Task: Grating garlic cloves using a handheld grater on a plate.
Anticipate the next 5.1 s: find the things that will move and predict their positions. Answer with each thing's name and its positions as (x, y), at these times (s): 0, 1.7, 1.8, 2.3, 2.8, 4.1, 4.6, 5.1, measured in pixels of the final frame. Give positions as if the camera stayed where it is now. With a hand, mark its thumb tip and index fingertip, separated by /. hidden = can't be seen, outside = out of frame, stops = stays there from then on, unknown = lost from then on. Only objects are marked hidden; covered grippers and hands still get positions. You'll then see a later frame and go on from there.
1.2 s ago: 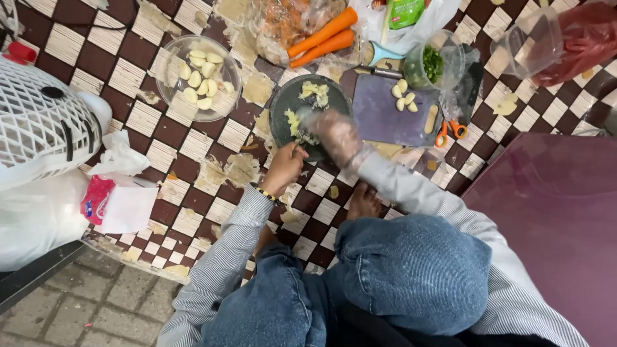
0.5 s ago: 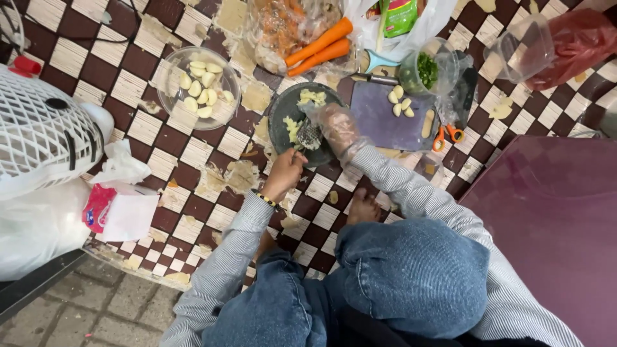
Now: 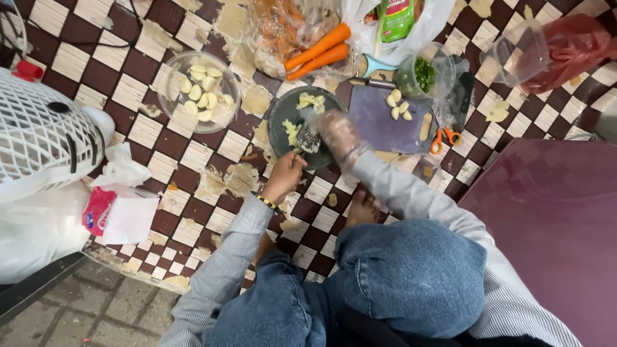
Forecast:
small metal handheld grater: (308, 139) (307, 137) (304, 138) (307, 134) (306, 136) (304, 136) (304, 126) (301, 136)
left hand: (297, 161)/(305, 164) (296, 160)/(303, 164) (296, 160)/(303, 163) (297, 160)/(304, 163) (297, 159)/(304, 163) (296, 159)/(303, 162) (294, 149)/(302, 156) (293, 156)/(301, 162)
right hand: (306, 124)/(314, 127) (313, 119)/(309, 111) (314, 126)/(321, 115) (318, 129)/(313, 119) (310, 129)/(311, 117) (306, 142)/(311, 133) (302, 134)/(307, 116) (300, 139)/(309, 127)

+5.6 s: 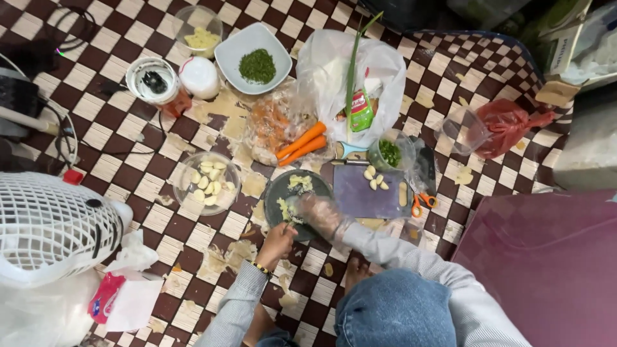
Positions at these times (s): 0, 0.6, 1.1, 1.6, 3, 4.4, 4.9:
right hand: (298, 204)/(300, 210) (300, 209)/(298, 207) (307, 203)/(311, 194) (295, 209)/(309, 197) (307, 205)/(306, 204) (312, 191)/(309, 184) (305, 198)/(305, 193)

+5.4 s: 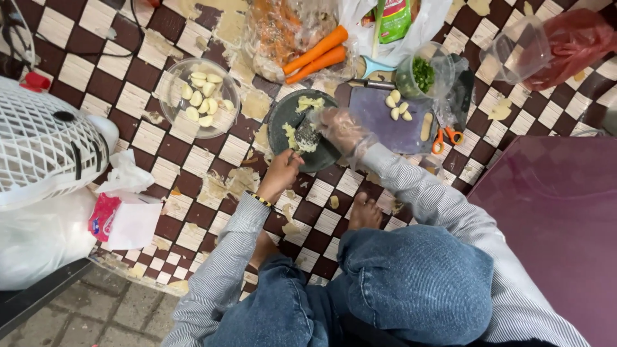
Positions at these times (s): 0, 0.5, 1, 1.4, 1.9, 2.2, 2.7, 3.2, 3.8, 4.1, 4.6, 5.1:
peeled garlic clove: (316, 123) (312, 136) hidden hidden hidden hidden hidden hidden hidden hidden hidden hidden
peeled garlic clove: (407, 116) (407, 116) (407, 116) (407, 116) (407, 116) (404, 115) (387, 103) (312, 122) (315, 130) hidden hidden hidden
left hand: (296, 159)/(303, 162) (295, 159)/(302, 162) (293, 164)/(296, 167) (287, 169)/(282, 167) (340, 202)/(355, 199) (418, 297)/(446, 311) (448, 280)/(480, 326) (287, 172)/(281, 169) (299, 160)/(305, 163) stops
right hand: (309, 129)/(312, 126) (307, 139)/(307, 130) (316, 103)/(314, 97) (317, 106)/(317, 98) (412, 117)/(413, 110) (403, 120)/(413, 111) (378, 114)/(385, 103) (310, 124)/(308, 122) (309, 134)/(311, 126) (310, 133)/(313, 122) (315, 127)/(319, 130) (318, 122)/(317, 122)

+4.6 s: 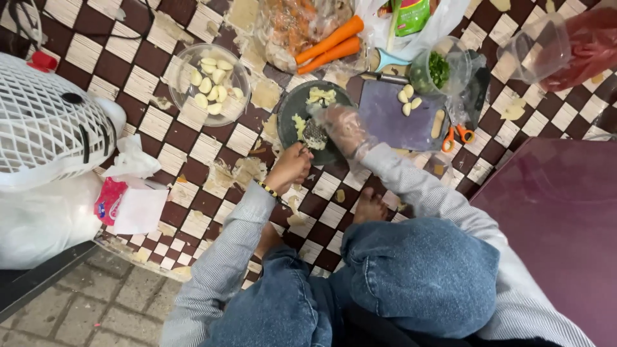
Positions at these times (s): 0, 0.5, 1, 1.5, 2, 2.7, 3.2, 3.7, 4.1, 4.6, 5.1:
right hand: (322, 119)/(326, 122) (326, 113)/(325, 113) (320, 119)/(323, 116) (320, 131)/(323, 125) (317, 131)/(320, 125) (325, 128)/(321, 123) (324, 122)/(319, 117) (324, 124)/(322, 118) (323, 124)/(322, 113) (322, 119)/(323, 114) (346, 116)/(336, 113)

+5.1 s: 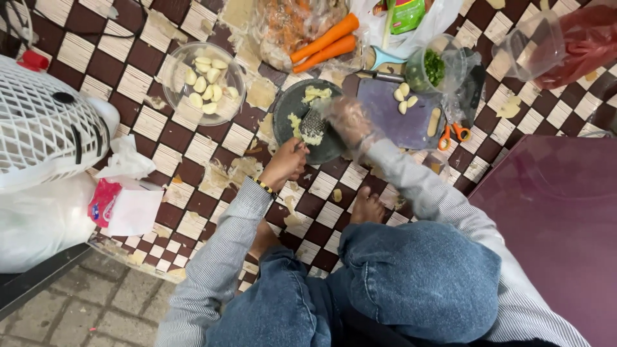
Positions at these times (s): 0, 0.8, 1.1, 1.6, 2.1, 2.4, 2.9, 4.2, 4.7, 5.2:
small metal handheld grater: (312, 124) (313, 123) (313, 124) (312, 124) (310, 128) (312, 126) (312, 124) (310, 134) (310, 127) (301, 136)
peeled garlic clove: (403, 107) (403, 107) (403, 107) (403, 107) (403, 107) (403, 107) (403, 107) (319, 118) (312, 127) hidden
left hand: (303, 148)/(309, 151) (302, 147)/(308, 149) (302, 148)/(309, 149) (302, 147)/(308, 149) (301, 147)/(308, 150) (303, 147)/(309, 150) (299, 150)/(305, 152) (298, 159)/(304, 160) (300, 152)/(305, 155) (297, 163)/(300, 164)
right hand: (344, 113)/(334, 110) (332, 100)/(329, 109) (307, 107)/(326, 128) (320, 108)/(330, 109) (324, 123)/(315, 117) (318, 117)/(320, 115) (322, 102)/(324, 96) (310, 119)/(315, 110) (332, 114)/(309, 116) (312, 135)/(298, 125)

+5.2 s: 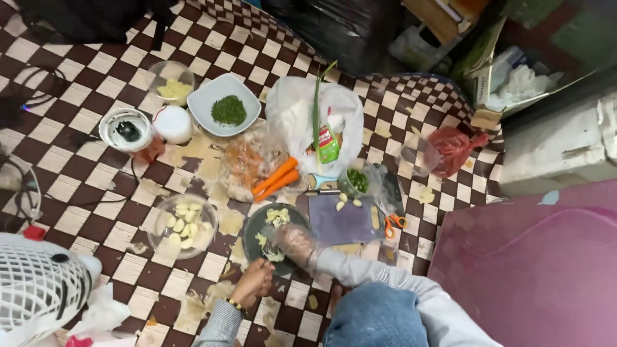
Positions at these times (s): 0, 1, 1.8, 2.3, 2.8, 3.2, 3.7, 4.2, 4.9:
right hand: (282, 241)/(269, 234) (276, 235)/(284, 246) (291, 234)/(299, 226) (288, 237)/(285, 231) (282, 250)/(279, 246) (284, 239)/(283, 236) (281, 243)/(279, 240) (282, 246)/(282, 244) (282, 241)/(280, 235)

